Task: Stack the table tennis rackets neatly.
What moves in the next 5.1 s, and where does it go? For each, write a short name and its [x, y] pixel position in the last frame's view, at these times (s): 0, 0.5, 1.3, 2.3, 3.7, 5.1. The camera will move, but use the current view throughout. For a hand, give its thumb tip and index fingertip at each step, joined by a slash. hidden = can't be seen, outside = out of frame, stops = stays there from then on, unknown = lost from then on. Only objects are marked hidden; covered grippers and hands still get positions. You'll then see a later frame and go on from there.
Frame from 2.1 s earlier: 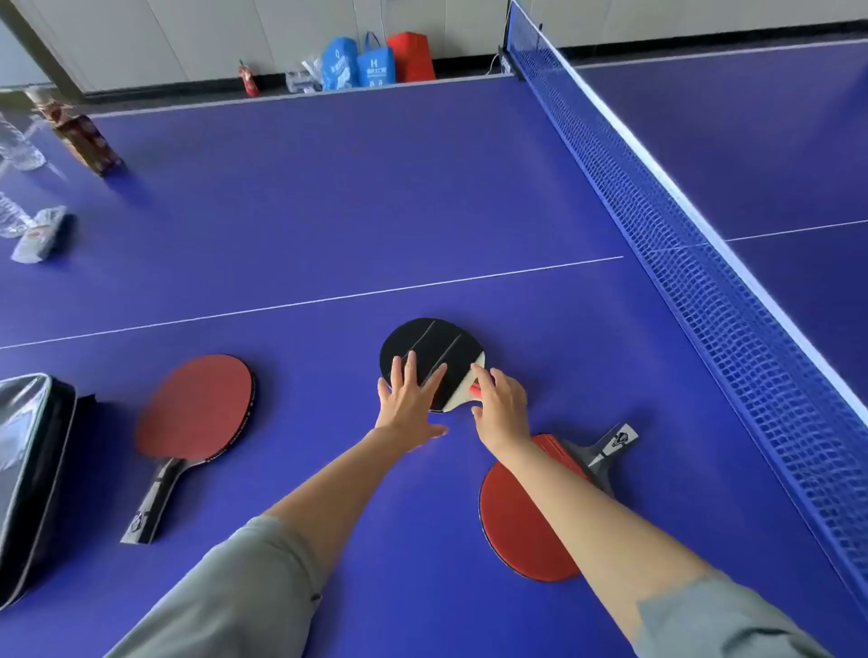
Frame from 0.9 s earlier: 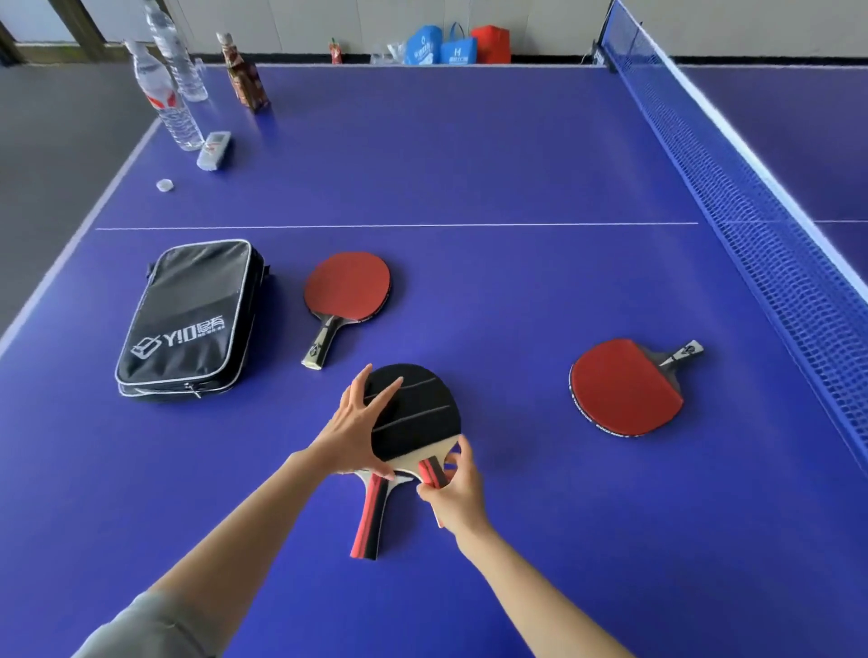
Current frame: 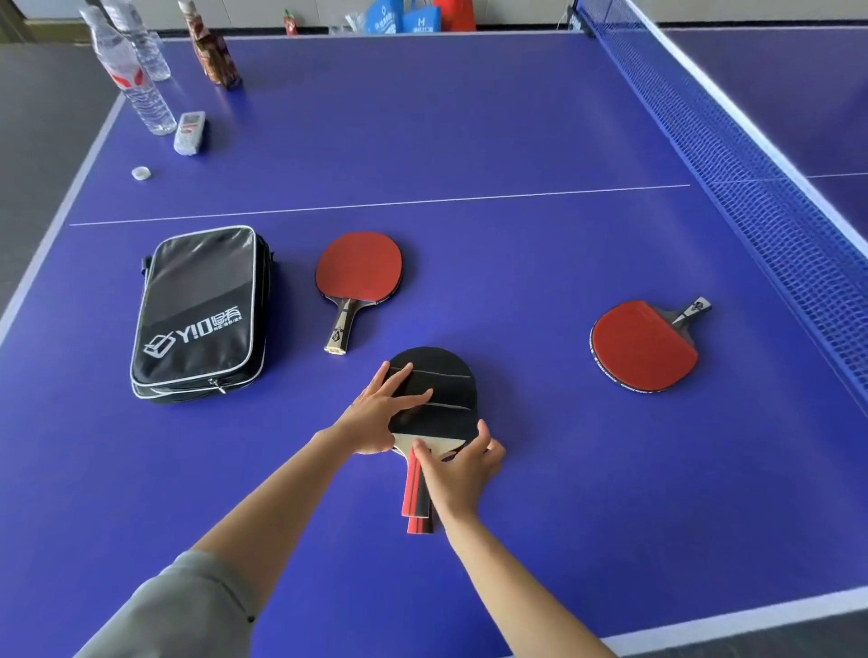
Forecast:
black table tennis racket with white streaks: [431, 411] [430, 418] [402, 412] stops
black table tennis racket: [429, 437] [427, 434] [402, 425] hidden hidden hidden
red table tennis racket: [357, 277] [357, 277] [357, 277] [405, 275] [511, 336] [537, 416]
red table tennis racket with grey neck: [650, 343] [650, 343] [650, 343] [650, 343] [613, 394] [548, 441]
left hand: [386, 428]/[432, 389] [408, 421]/[380, 373] [376, 399]/[348, 372] [405, 297]/[408, 310] [513, 358]/[512, 363] [518, 437]/[507, 448]
right hand: [415, 442]/[476, 421] [448, 433]/[479, 399] [426, 410]/[449, 375] [439, 273]/[438, 269] [661, 428]/[647, 373] [579, 416]/[579, 392]

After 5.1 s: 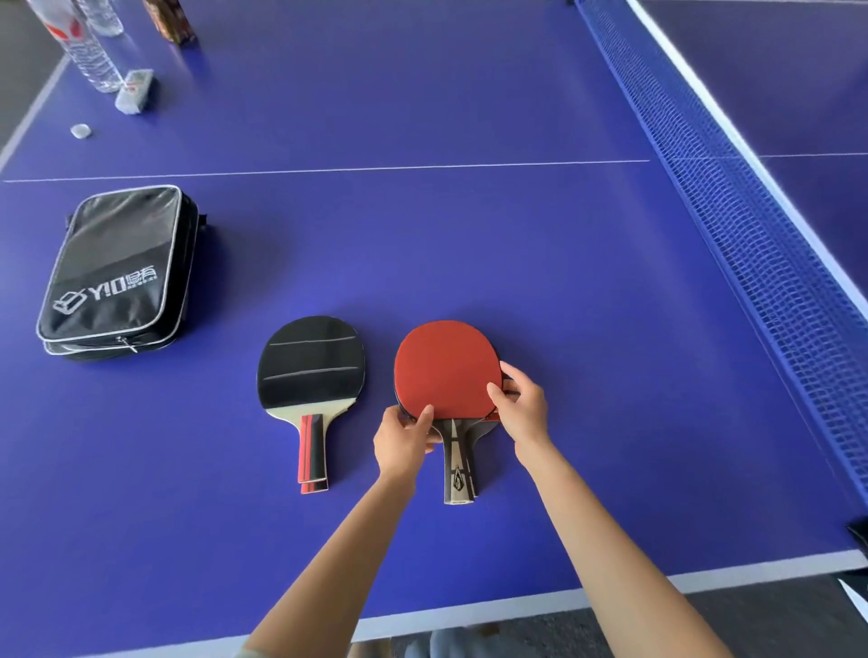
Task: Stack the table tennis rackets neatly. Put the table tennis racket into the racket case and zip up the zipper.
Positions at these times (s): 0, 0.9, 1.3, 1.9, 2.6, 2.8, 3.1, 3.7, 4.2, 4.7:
red table tennis racket: [450, 385] [456, 386] [472, 347] stops
red table tennis racket with grey neck: [458, 410] [457, 408] [465, 373] [459, 367] stops
black racket case with clear window and white logo: [119, 270] [119, 270] [119, 270] [119, 270] [119, 270] [120, 266] [135, 268] [133, 285] [131, 408] [131, 418]
left hand: [426, 405]/[417, 416] [422, 396]/[399, 371] [434, 359]/[415, 337] [410, 352]/[394, 333] [92, 319]/[88, 306] [62, 306]/[59, 280] [74, 298]/[74, 273] [69, 305]/[65, 284] [135, 373]/[128, 361] [81, 400]/[49, 409]
right hand: [491, 386]/[496, 363] [487, 382]/[505, 361] [498, 347]/[513, 324] [484, 341]/[475, 309] [169, 294]/[183, 271] [133, 287]/[151, 258] [142, 284]/[164, 252] [145, 298]/[150, 260] [121, 432]/[127, 402] [140, 428]/[152, 383]

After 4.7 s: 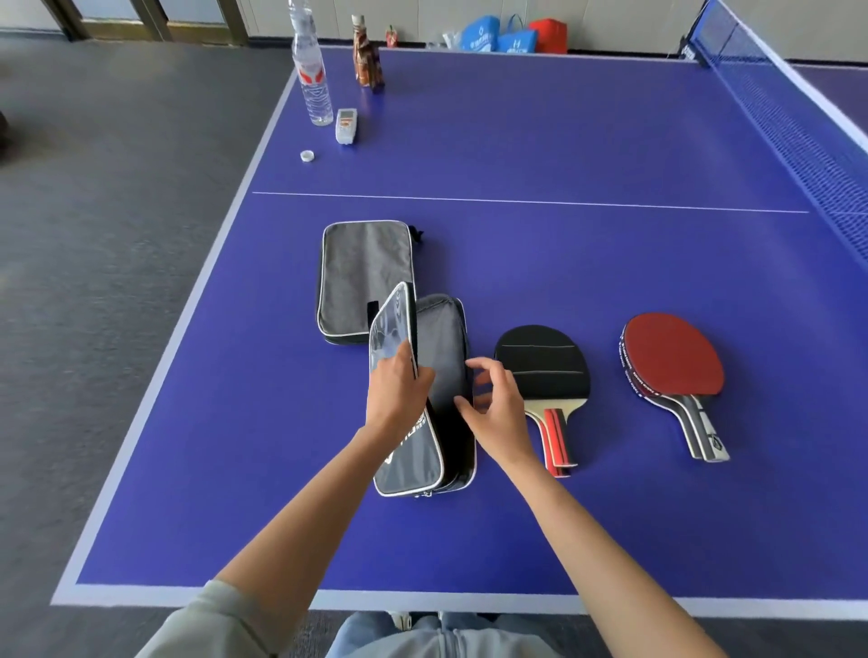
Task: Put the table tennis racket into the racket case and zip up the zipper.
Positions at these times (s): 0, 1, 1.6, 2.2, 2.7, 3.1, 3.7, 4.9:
black racket case with clear window and white logo: [423, 392] [371, 389] [355, 386] [374, 399] [380, 405] [421, 417] [407, 430] [403, 441]
left hand: [419, 370]/[412, 374] [458, 398]/[458, 359] [425, 358]/[425, 352] [452, 392]/[446, 385] [435, 413]/[435, 398] [349, 428]/[352, 436] [409, 442]/[398, 397] [423, 495]/[411, 420]
right hand: [456, 398]/[468, 363] [470, 397]/[470, 405] [470, 401]/[465, 391] [474, 366]/[454, 348] [409, 371]/[410, 373] [474, 401]/[476, 402] [481, 439]/[500, 402] [534, 419]/[551, 388]

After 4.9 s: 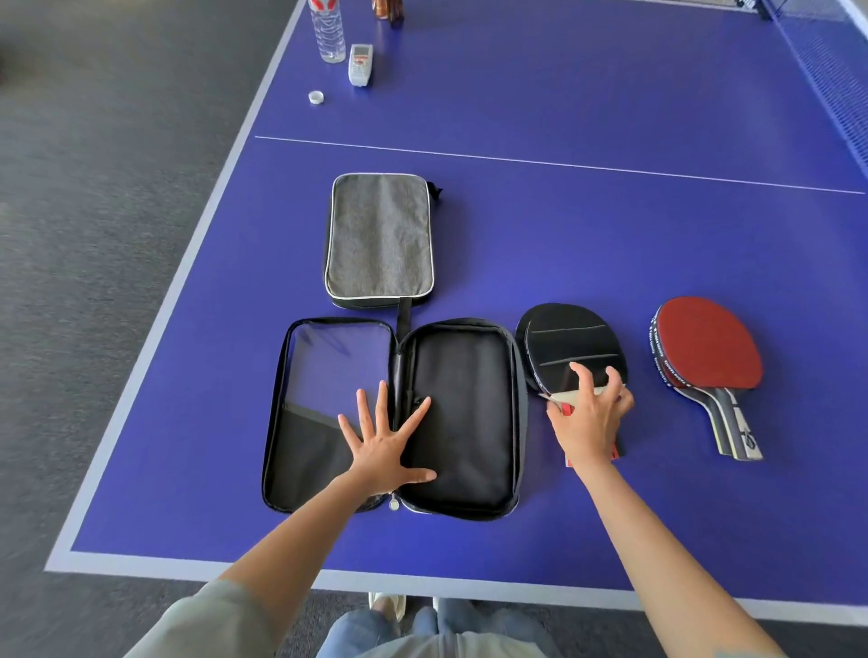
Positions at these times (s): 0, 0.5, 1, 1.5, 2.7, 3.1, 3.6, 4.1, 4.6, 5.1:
black table tennis racket with white streaks: [575, 362] [572, 357] [570, 356] [588, 356] [470, 385] stops
black table tennis racket: [563, 374] [563, 374] [562, 371] [559, 366] [458, 394] [458, 394] [461, 399] [462, 398] hidden hidden
left hand: [434, 477]/[425, 398] [438, 477]/[428, 396] [442, 474]/[424, 396] [442, 474]/[425, 396] [425, 408]/[409, 378] [424, 386]/[412, 368] [419, 396]/[412, 379] [419, 392]/[412, 374] [382, 382]/[375, 364] [297, 408]/[280, 396]
right hand: [555, 404]/[576, 372] [560, 400]/[595, 376] [548, 406]/[587, 410] [565, 402]/[592, 407] [448, 430]/[496, 428] [488, 394]/[521, 373] [496, 399]/[519, 379] [495, 391]/[520, 372] [478, 392]/[510, 360] [462, 402]/[486, 368]

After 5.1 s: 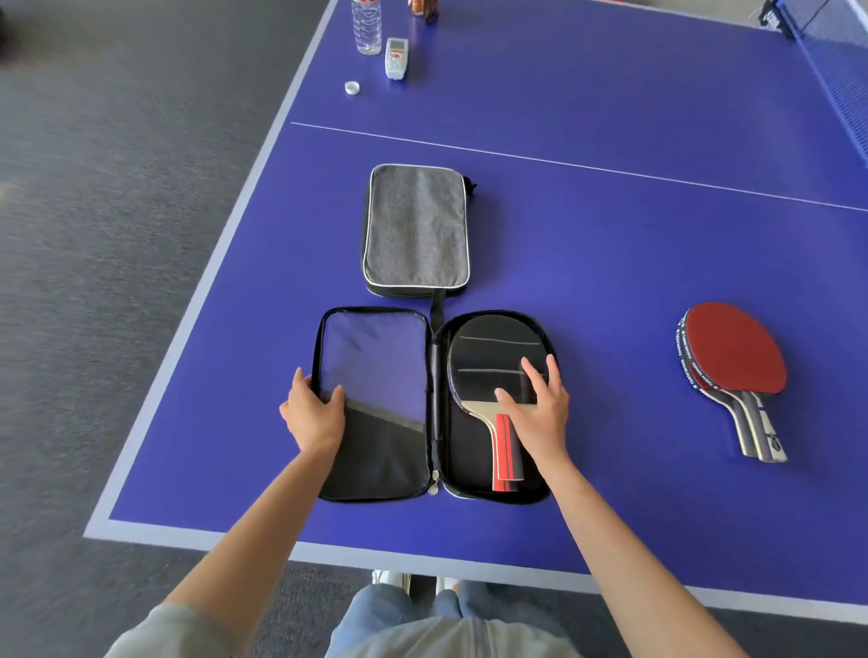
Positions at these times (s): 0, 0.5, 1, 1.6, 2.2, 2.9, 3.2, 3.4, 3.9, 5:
black racket case with clear window and white logo: [438, 406] [476, 402] [495, 403] [494, 409] [428, 399] [429, 399] [427, 405] [427, 407] [438, 404] [449, 391]
left hand: [337, 390]/[318, 377] [438, 333]/[434, 357] [507, 384]/[521, 354] [531, 401]/[521, 357] [504, 377]/[492, 336] [499, 364]/[487, 331] [501, 382]/[495, 346] [500, 384]/[494, 348] [359, 377]/[353, 366] [340, 393]/[348, 386]
right hand: [498, 391]/[522, 360] [504, 384]/[525, 355] [549, 366]/[548, 372] [548, 374]/[564, 364] [487, 404]/[516, 392] [505, 319]/[493, 302] [491, 309]/[463, 309] [485, 314]/[466, 312] [442, 441]/[410, 378] [394, 418]/[378, 375]

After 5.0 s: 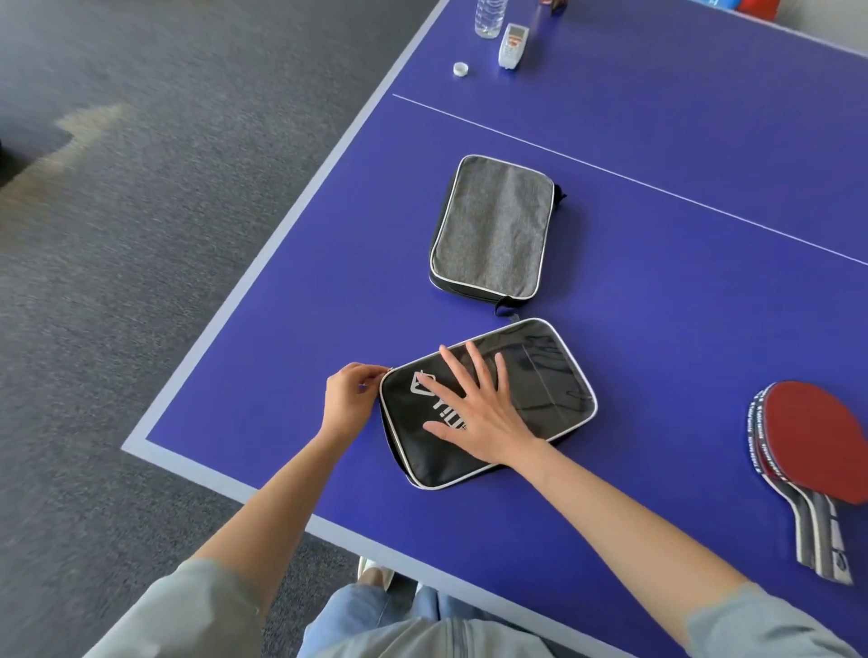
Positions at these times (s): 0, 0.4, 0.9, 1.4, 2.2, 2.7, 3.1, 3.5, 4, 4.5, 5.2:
left hand: [379, 378]/[389, 373] [377, 385]/[380, 382] [361, 400]/[365, 401] [377, 407]/[372, 401] [375, 426]/[374, 424] [376, 429]/[376, 423] [369, 420]/[373, 425] [377, 419]/[380, 419] [364, 422]/[365, 420] [414, 485]/[407, 490] [396, 462]/[398, 471]
right hand: [427, 419]/[421, 371] [420, 415]/[417, 373] [425, 408]/[418, 369] [423, 407]/[417, 371] [424, 404]/[417, 371] [425, 404]/[419, 370] [425, 403]/[418, 370] [425, 404]/[418, 370] [425, 404]/[419, 368] [428, 403]/[418, 373] [413, 492]/[420, 495]

